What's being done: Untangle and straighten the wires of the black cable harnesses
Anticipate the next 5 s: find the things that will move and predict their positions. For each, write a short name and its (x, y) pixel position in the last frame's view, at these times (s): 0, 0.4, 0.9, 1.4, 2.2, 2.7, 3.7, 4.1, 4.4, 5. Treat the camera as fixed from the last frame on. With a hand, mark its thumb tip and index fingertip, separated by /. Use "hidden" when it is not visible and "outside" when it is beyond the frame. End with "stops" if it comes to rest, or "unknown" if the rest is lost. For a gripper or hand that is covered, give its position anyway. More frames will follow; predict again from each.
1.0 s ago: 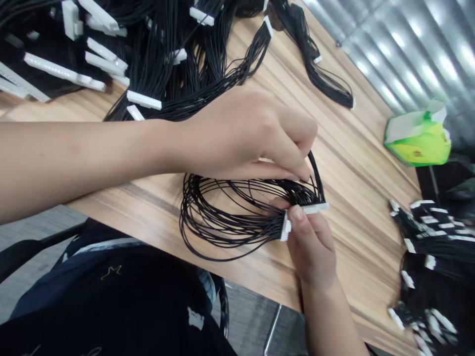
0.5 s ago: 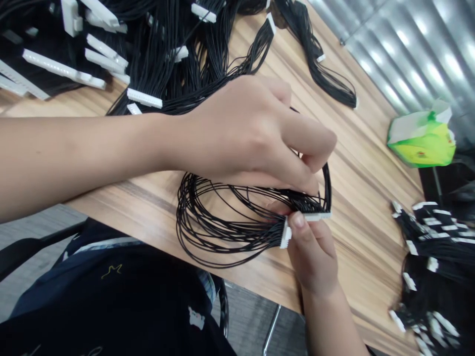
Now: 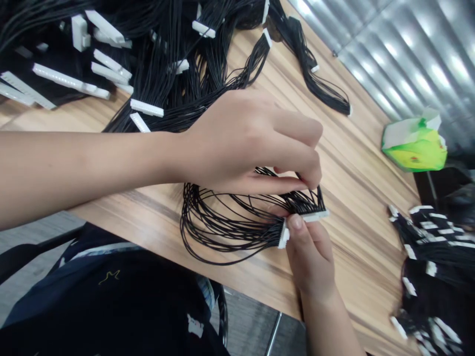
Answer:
black wire harness with white connectors: (237, 216) (265, 208) (273, 204) (318, 173) (325, 166) (281, 180) (233, 216) (228, 220) (264, 197) (258, 212)
right hand: (289, 218)/(268, 209) (312, 203)/(287, 201) (321, 202)/(295, 200) (320, 205)/(301, 199) (315, 201)/(287, 199) (317, 192)/(295, 190) (280, 228)/(253, 227) (275, 226)/(251, 236) (313, 198)/(287, 199) (292, 202)/(271, 217)

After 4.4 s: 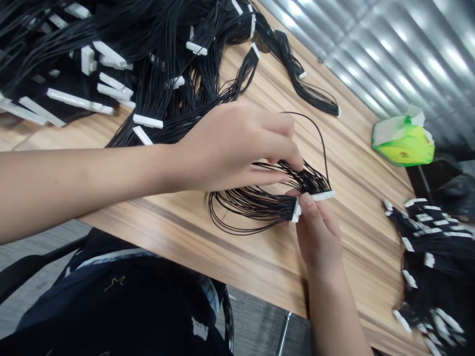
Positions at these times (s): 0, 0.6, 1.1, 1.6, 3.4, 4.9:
black wire harness with white connectors: (260, 198) (255, 212) (255, 189) outside hidden hidden
left hand: (289, 175)/(290, 169) (270, 196)/(261, 196) (303, 127)/(323, 103) outside/(448, 208) outside unknown
right hand: (304, 196)/(282, 198) (286, 201)/(269, 217) (302, 189)/(281, 197) outside unknown

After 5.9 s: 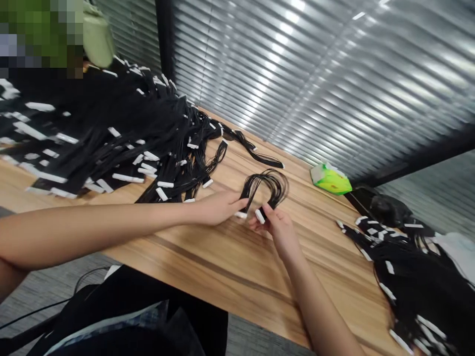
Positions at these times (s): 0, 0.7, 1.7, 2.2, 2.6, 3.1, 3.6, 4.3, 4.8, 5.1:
black wire harness with white connectors: (266, 186) (264, 198) (259, 194) (265, 185) (251, 193) (252, 199) (246, 209) (228, 186) (228, 185) (227, 189)
left hand: (256, 197)/(246, 205) (251, 199)/(252, 231) (256, 213)/(259, 209) (243, 192)/(246, 205) (248, 198)/(247, 202) (251, 211)/(256, 215) (262, 238)/(264, 242) (244, 185)/(245, 194) (244, 181)/(243, 200) (251, 194)/(249, 213)
right hand: (263, 203)/(254, 217) (237, 225)/(237, 231) (244, 210)/(243, 216) (251, 208)/(247, 211) (245, 213)/(242, 220) (237, 222)/(237, 236) (229, 254)/(228, 260) (240, 220)/(230, 247) (243, 217)/(241, 243) (247, 216)/(245, 239)

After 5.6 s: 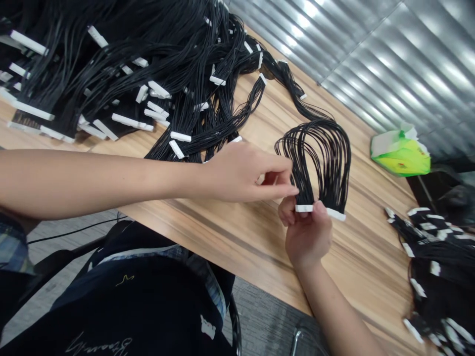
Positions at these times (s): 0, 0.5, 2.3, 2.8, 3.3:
black wire harness with white connectors: (318, 160) (317, 170) (356, 169) (352, 170) (333, 173)
left hand: (297, 191)/(274, 193) (286, 206)/(281, 213) (287, 167)/(275, 163) (285, 175)/(293, 170) (285, 173)/(280, 174)
right hand: (314, 196)/(302, 219) (312, 220)/(292, 228) unknown

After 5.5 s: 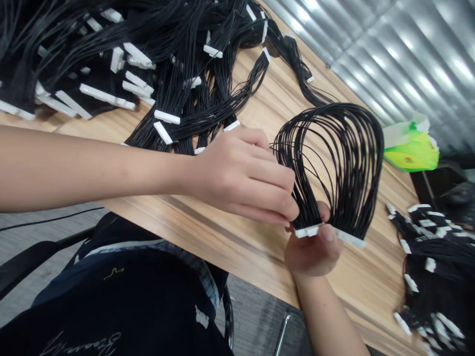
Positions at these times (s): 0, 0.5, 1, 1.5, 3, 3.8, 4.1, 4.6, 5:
black wire harness with white connectors: (332, 163) (320, 160) (325, 162) (343, 160) (325, 165) (329, 164) (349, 162) (338, 167) (341, 155)
left hand: (289, 219)/(279, 211) (287, 215)/(276, 205) (287, 206)/(280, 206) (295, 199)/(253, 185) (292, 210)/(284, 202) (246, 326)/(244, 285) (291, 183)/(279, 183) (288, 161)/(285, 164) (290, 174)/(304, 189)
right hand: (323, 223)/(312, 223) (305, 217)/(290, 216) (310, 218)/(296, 215) (343, 202)/(329, 208) (306, 221)/(293, 216) (328, 217)/(300, 218) (334, 220)/(317, 222) (325, 220)/(309, 223) (327, 220)/(318, 226)

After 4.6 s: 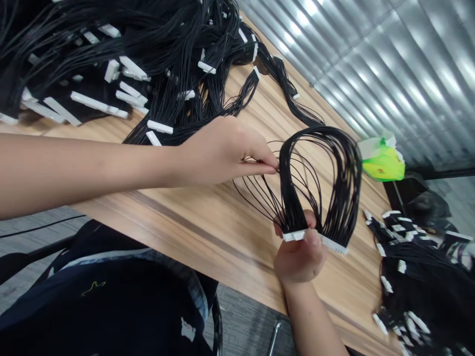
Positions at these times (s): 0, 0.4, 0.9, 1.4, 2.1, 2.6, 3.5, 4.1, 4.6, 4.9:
black wire harness with white connectors: (318, 180) (319, 170) (313, 179) (307, 179) (303, 174) (333, 176) (314, 179) (310, 174) (305, 180) (297, 184)
left hand: (275, 173)/(272, 175) (276, 185)/(288, 200) (271, 213)/(271, 214) (269, 214)/(274, 217) (278, 240)/(239, 213) (272, 177)/(269, 179) (270, 209)/(268, 218) (266, 285)/(230, 239) (274, 178)/(271, 172) (270, 183)/(263, 183)
right hand: (308, 229)/(294, 231) (307, 229)/(302, 233) (308, 225)/(294, 230) (298, 224)/(281, 221) (310, 217)/(291, 219) (321, 221)/(295, 228) (299, 230)/(285, 222) (297, 227)/(282, 227) (293, 225)/(278, 225) (287, 227)/(274, 229)

